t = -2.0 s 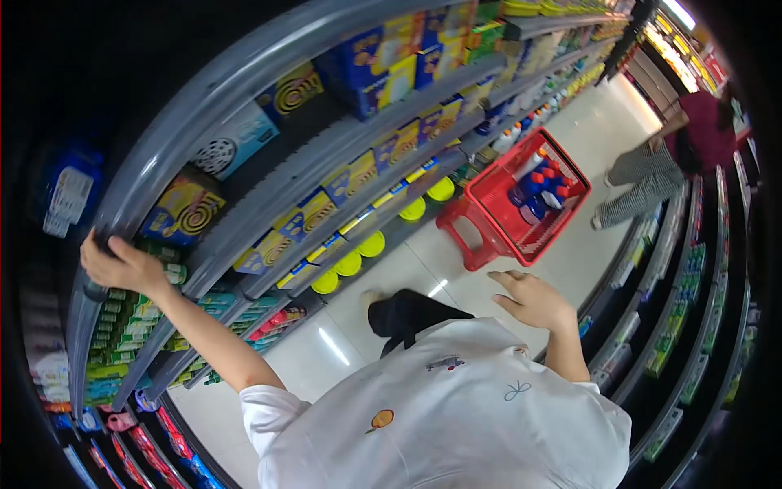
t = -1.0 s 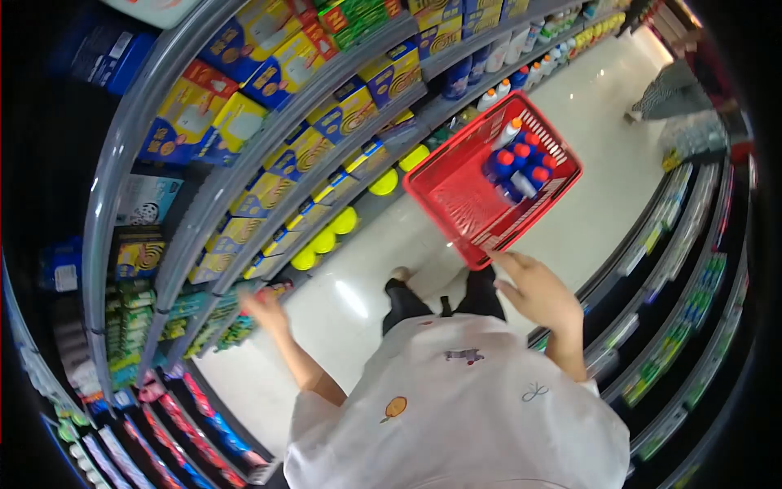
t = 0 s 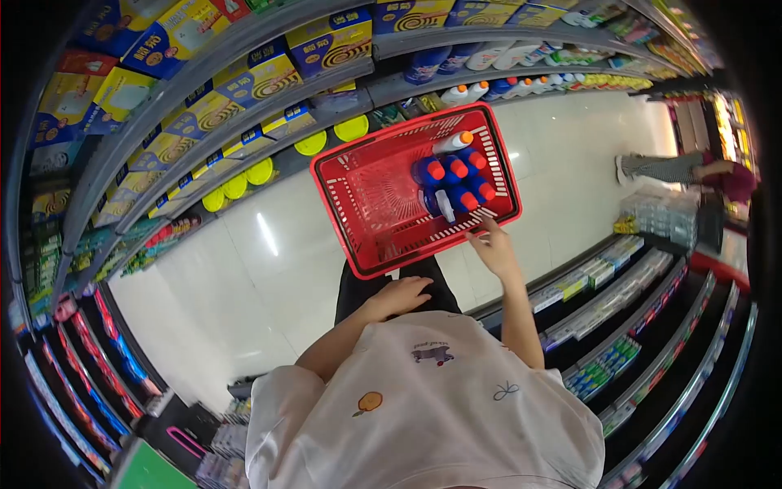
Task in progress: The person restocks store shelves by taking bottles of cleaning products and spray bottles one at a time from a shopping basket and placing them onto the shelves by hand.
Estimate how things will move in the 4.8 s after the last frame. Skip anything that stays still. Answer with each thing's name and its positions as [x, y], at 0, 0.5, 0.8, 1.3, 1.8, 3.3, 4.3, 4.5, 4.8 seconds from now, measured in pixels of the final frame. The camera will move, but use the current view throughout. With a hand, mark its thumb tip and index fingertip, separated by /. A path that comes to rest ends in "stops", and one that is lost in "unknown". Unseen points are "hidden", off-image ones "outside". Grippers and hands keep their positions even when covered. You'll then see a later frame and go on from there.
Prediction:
blue spray bottle: [439, 203] [434, 203] [441, 206] [431, 247] [274, 337] hidden hidden hidden hidden
left hand: [428, 295]/[429, 281] [426, 222]/[426, 204] [432, 224]/[436, 199] [430, 276]/[424, 230] [285, 379]/[246, 345] unknown
right hand: [469, 236]/[478, 218] [433, 208]/[441, 202] [443, 209]/[446, 203] [457, 269]/[437, 246] [287, 387]/[238, 346] unknown

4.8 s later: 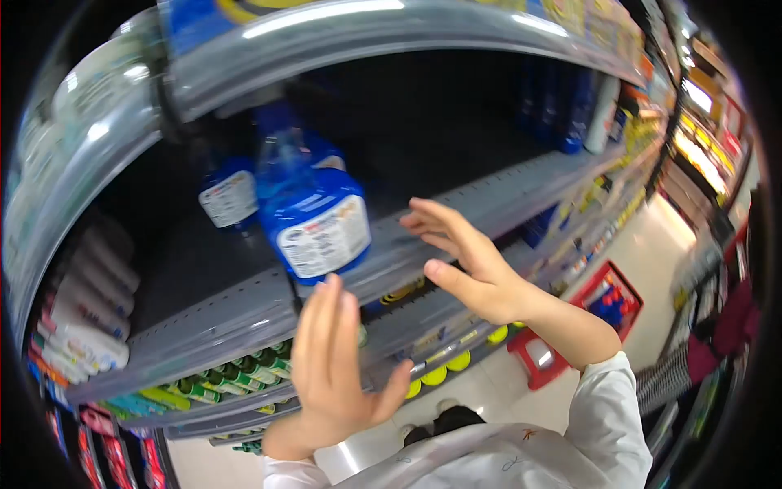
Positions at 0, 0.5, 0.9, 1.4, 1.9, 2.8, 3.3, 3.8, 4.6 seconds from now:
blue bottle with red cap: [595, 310] [595, 310] [595, 310] [595, 310] [595, 310] [597, 319] [598, 349] [587, 354] [579, 342]
red shopping basket: [601, 306] [601, 306] [601, 306] [601, 306] [601, 306] [601, 306] [601, 314] [591, 326] [591, 326]
left hand: [398, 358]/[345, 293] [533, 409]/[536, 394] [593, 414]/[594, 407] [627, 358]/[625, 356] [601, 316]/[597, 312] [599, 317]/[599, 307] [604, 334]/[602, 326] [588, 354]/[594, 344] [582, 354]/[587, 342]
right hand: [425, 272]/[415, 204] [606, 324]/[577, 329] [631, 361]/[612, 363] [641, 309]/[623, 314] [616, 307]/[608, 316] [599, 325]/[596, 315] [598, 346]/[582, 335] [593, 363]/[578, 346] [605, 326]/[596, 329]

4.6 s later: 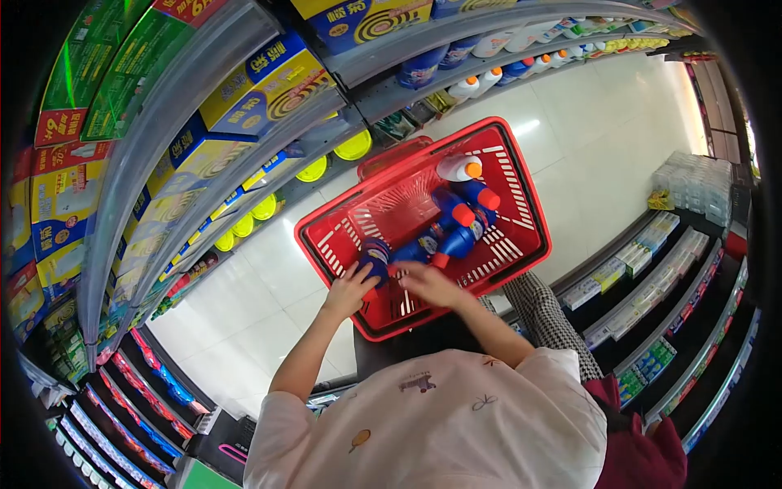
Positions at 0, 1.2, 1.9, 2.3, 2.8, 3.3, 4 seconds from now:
blue bottle with red cap: [373, 264] [400, 208] stops
blue bottle with red cap: [455, 246] [455, 246] [455, 246] [448, 244] [459, 254] [466, 267] [275, 455]
left hand: [359, 295]/[379, 277] [395, 226]/[397, 205] [419, 259]/[404, 243] [455, 254]/[442, 242] [462, 271]/[447, 251] [460, 285]/[449, 255] [306, 429]/[271, 411]
right hand: [400, 284]/[397, 268] [437, 263]/[454, 227] [468, 251]/[465, 224] [469, 246]/[447, 232] [467, 249]/[451, 242] [479, 273]/[469, 251] [299, 448]/[261, 443]

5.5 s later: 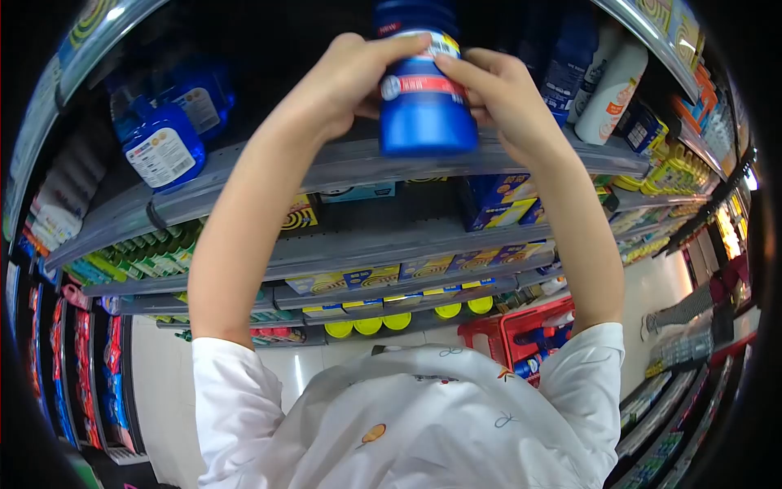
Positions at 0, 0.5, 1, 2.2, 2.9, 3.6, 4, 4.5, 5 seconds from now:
blue bottle with red cap: [424, 79] [444, 55] [439, 36] [468, 17] hidden hidden hidden hidden hidden
left hand: [435, 46]/[413, 66] [432, 19]/[414, 18] [443, 31]/[416, 1] [471, 67]/[443, 30] [555, 372]/[559, 346] [541, 366]/[534, 365] [518, 370]/[519, 374] [508, 372]/[508, 379] [504, 372]/[508, 385]
right hand: [439, 61]/[438, 72] [424, 48]/[429, 44] [442, 28]/[444, 29] [472, 57]/[484, 51] [584, 355]/[555, 348] [605, 364]/[589, 365] [540, 368]/[537, 358] [534, 364]/[529, 355] [529, 371]/[524, 360]

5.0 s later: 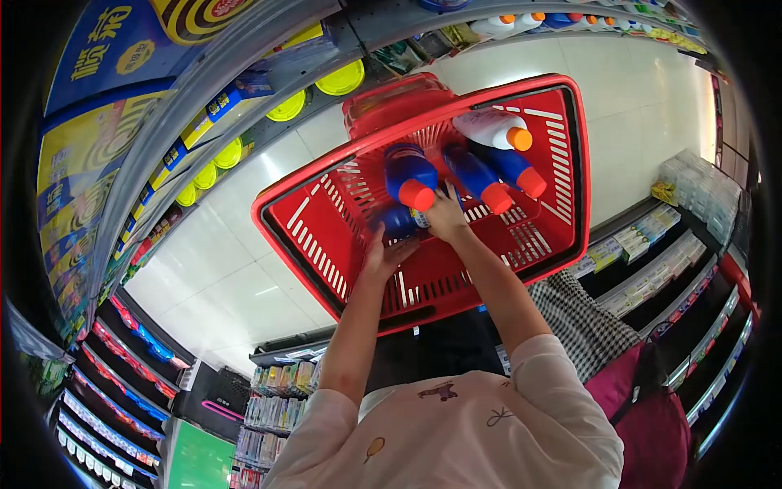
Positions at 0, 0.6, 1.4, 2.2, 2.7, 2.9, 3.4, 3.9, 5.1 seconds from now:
blue bottle with red cap: [408, 219] [405, 220] [416, 234] hidden hidden hidden hidden hidden hidden
left hand: [380, 221]/[402, 231] [379, 222]/[400, 233] [424, 252]/[424, 239] outside unknown
right hand: [430, 219]/[417, 198] [428, 217]/[420, 198] [436, 266]/[452, 227] unknown

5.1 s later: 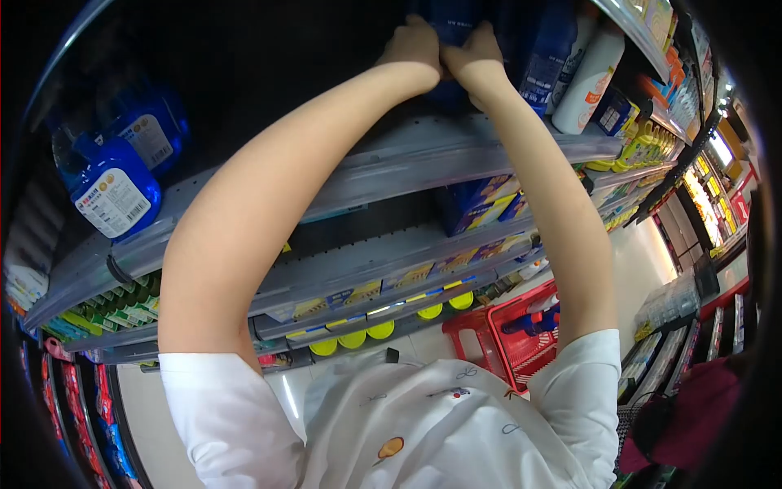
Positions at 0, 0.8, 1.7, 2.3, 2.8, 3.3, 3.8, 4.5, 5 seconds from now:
blue bottle with red cap: [455, 43] [468, 57] stops
blue bottle with red cap: [557, 314] [557, 314] [557, 314] [557, 314] [556, 315] [572, 308] [615, 308] [573, 438] [566, 317]
left hand: [448, 70]/[414, 32] [569, 284]/[583, 227] [528, 374]/[521, 363] [556, 312]/[555, 309] [565, 302]/[565, 297] [571, 312]/[574, 300] [602, 316]/[604, 301] [566, 419]/[561, 406] [581, 358]/[539, 317]
right hand: [433, 48]/[472, 31] [552, 264]/[540, 200] [591, 344]/[574, 345] [571, 327]/[576, 311] [557, 324]/[558, 310] [567, 318]/[568, 306] [620, 313]/[617, 298] [580, 424]/[587, 408] [601, 332]/[573, 258]

